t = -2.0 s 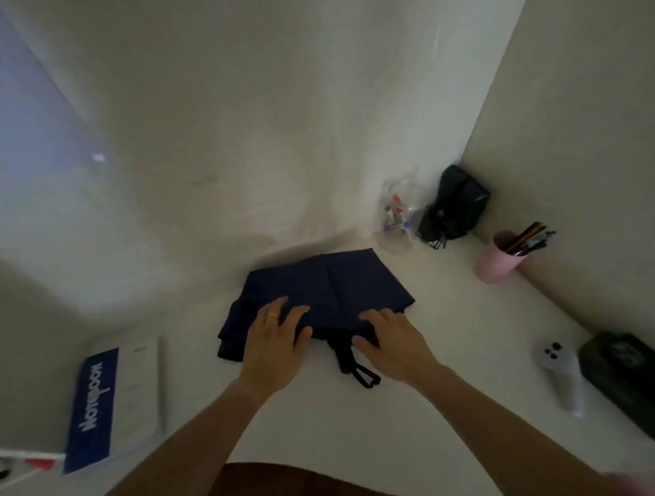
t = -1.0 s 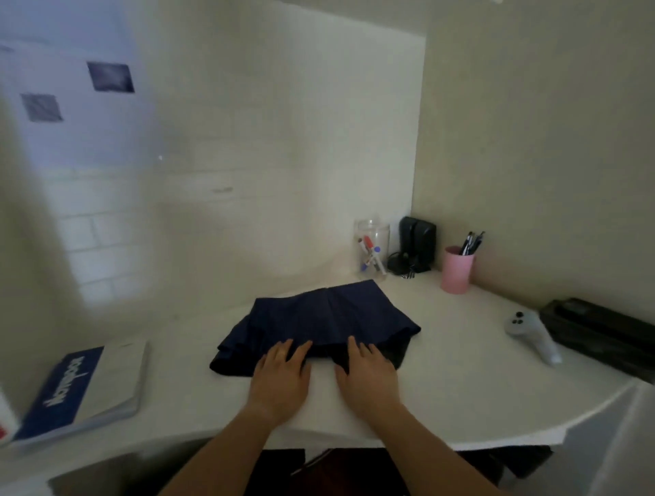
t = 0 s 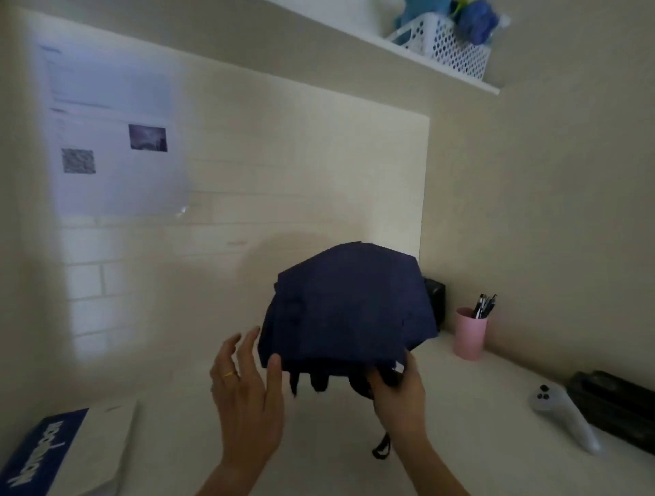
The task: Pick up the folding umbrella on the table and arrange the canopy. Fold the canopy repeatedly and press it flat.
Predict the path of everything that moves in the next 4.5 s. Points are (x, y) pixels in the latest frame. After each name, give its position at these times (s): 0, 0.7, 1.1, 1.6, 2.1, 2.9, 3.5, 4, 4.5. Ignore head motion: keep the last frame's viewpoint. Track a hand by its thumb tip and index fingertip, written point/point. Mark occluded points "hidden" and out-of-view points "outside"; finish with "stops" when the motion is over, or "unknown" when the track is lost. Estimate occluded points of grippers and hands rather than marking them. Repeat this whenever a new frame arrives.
navy blue folding umbrella: (348, 312) (380, 310) (405, 293) (409, 275) (412, 276) (410, 287) (347, 344) (343, 372) (333, 395)
left hand: (271, 355)/(258, 333) (287, 320)/(278, 300) (257, 327)/(258, 302) (282, 308)/(291, 290) (377, 315)/(372, 301) (326, 344)/(333, 337) (348, 333)/(350, 333) (332, 369)/(335, 365) outside
right hand: (361, 358)/(381, 350) (395, 374)/(409, 381) (410, 362)/(411, 362) (415, 348)/(441, 305) (417, 356)/(441, 310) (419, 353)/(435, 310) (309, 373)/(330, 364) (307, 456)/(299, 448) (387, 480)/(405, 450)

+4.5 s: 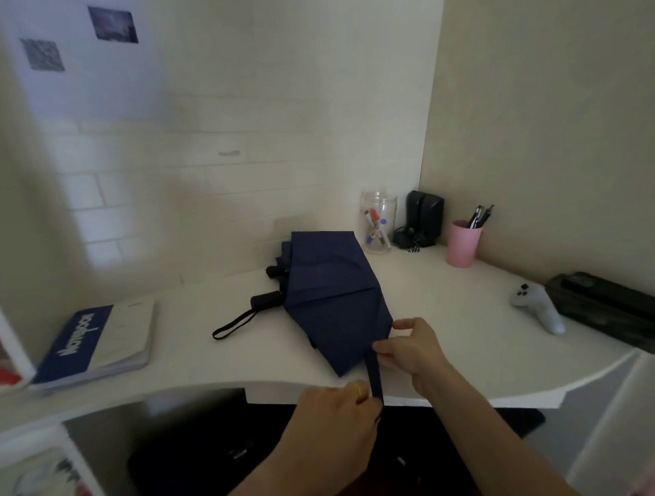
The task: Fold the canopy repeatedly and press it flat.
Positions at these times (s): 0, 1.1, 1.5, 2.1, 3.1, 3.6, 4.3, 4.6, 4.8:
navy blue folding umbrella: (330, 295) (320, 322) (321, 313) stops
left hand: (379, 439)/(376, 435) (301, 384)/(293, 388) (295, 333)/(271, 354) (313, 349)/(318, 342) (310, 381)/(324, 349) (308, 358)/(315, 343) (293, 341)/(275, 329) (279, 353)/(283, 339) (287, 372)/(289, 366)
right hand: (371, 350)/(389, 330) (355, 385)/(369, 376) (347, 298)/(366, 267) (330, 280)/(327, 273) (338, 361)/(330, 330) (348, 289)/(348, 284) (335, 343)/(327, 335) (337, 361)/(327, 355) (359, 361)/(344, 352)

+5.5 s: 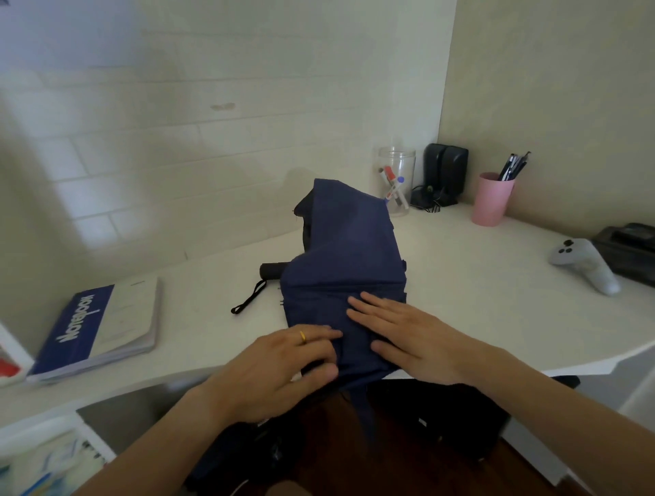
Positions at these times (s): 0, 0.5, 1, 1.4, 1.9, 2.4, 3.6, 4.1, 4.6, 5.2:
navy blue folding umbrella: (345, 284) (347, 284) (342, 274) (344, 277) (345, 297) (342, 285) (340, 299) (341, 297) (343, 285) (345, 290)
left hand: (335, 360)/(337, 361) (341, 393)/(353, 321) (331, 340)/(347, 313) (333, 347)/(347, 314) (324, 291)/(296, 272) (301, 267)/(299, 267) (312, 315)/(272, 265) (323, 365)/(345, 333) (325, 298)/(334, 306) (337, 330)/(345, 303)
right hand: (371, 341)/(349, 307) (383, 372)/(354, 306) (357, 283)/(352, 256) (358, 208)/(364, 193) (372, 246)/(366, 245) (374, 231)/(374, 221) (386, 349)/(381, 350) (367, 321)/(357, 315) (362, 328)/(347, 296) (343, 224)/(353, 210)

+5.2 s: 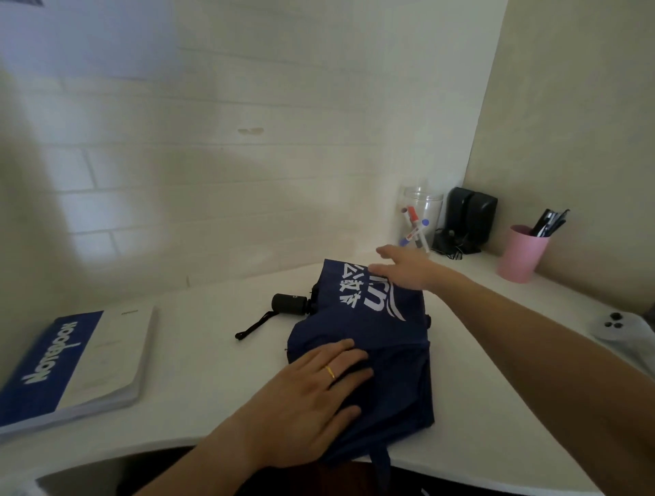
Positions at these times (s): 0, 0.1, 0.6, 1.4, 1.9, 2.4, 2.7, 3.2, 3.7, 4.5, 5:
navy blue folding umbrella: (366, 348) (366, 347) (363, 348) (368, 367) (357, 373) (359, 380) (356, 383) (359, 382) (360, 383) (368, 380) (365, 393)
left hand: (359, 404)/(369, 367) (357, 403)/(367, 368) (360, 408)/(372, 382) (356, 416)/(375, 348) (350, 424)/(354, 410) (337, 425)/(343, 407) (335, 441)/(343, 407) (333, 445)/(342, 407) (337, 444)/(344, 408) (361, 435)/(377, 419) (322, 384)/(336, 397)
right hand: (367, 269)/(377, 252) (364, 277)/(372, 264) (363, 274)/(360, 274) (364, 299)/(358, 300) (372, 442)/(351, 404) (388, 413)/(385, 395) (436, 370)/(440, 365) (441, 372)/(441, 375) (426, 401)/(431, 397) (378, 353)/(382, 299) (437, 425)/(423, 426)

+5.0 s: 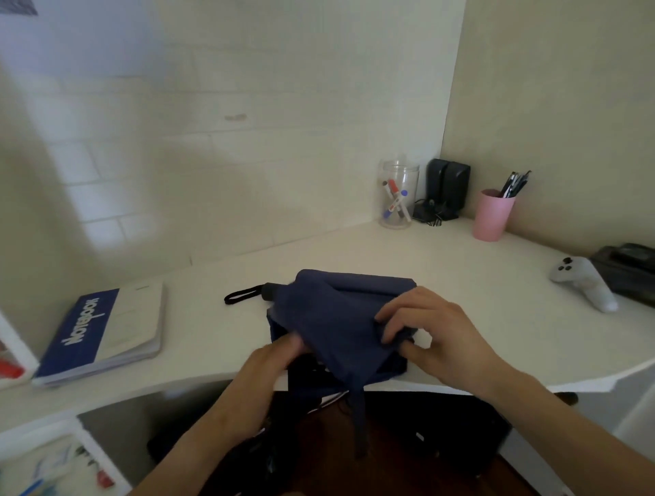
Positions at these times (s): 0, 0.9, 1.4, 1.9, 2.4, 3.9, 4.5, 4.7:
left hand: (306, 316)/(322, 333) (294, 330)/(295, 328) (329, 301)/(322, 310) (326, 313)/(312, 307) (274, 277)/(297, 280) (309, 334)/(322, 347) (322, 341)/(308, 365) (317, 345)/(304, 366)
right hand: (402, 347)/(389, 345) (386, 304)/(394, 282) (372, 278)/(388, 258) (380, 301)/(399, 270) (358, 337)/(382, 297) (395, 333)/(400, 327) (402, 309)/(425, 331) (369, 321)/(360, 290)

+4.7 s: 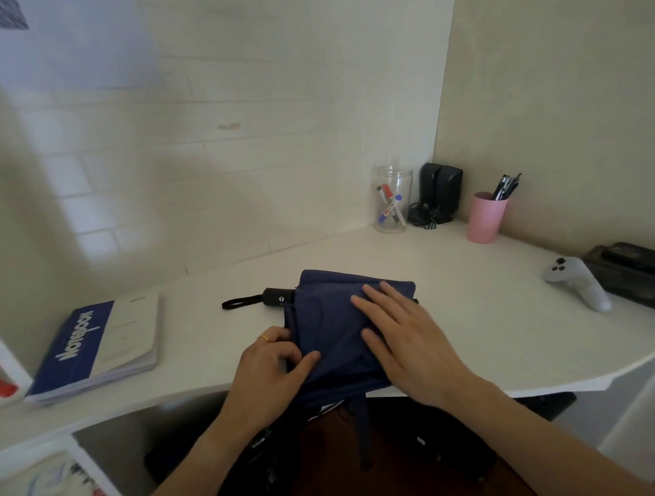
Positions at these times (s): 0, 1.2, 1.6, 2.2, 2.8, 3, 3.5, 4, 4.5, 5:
left hand: (317, 353)/(304, 375) (347, 363)/(358, 326) (349, 362)/(356, 327) (341, 374)/(348, 347) (309, 351)/(304, 328) (303, 362)/(306, 354) (287, 380)/(292, 378) (318, 375)/(297, 359) (357, 376)/(366, 342) (366, 412)/(378, 360)
right hand: (368, 327)/(359, 296) (367, 298)/(364, 289) (353, 287)/(348, 282) (361, 356)/(347, 353) (369, 348)/(360, 297) (374, 350)/(367, 288) (383, 364)/(366, 365) (394, 368)/(384, 368) (382, 300)/(377, 301) (360, 304)/(359, 303)

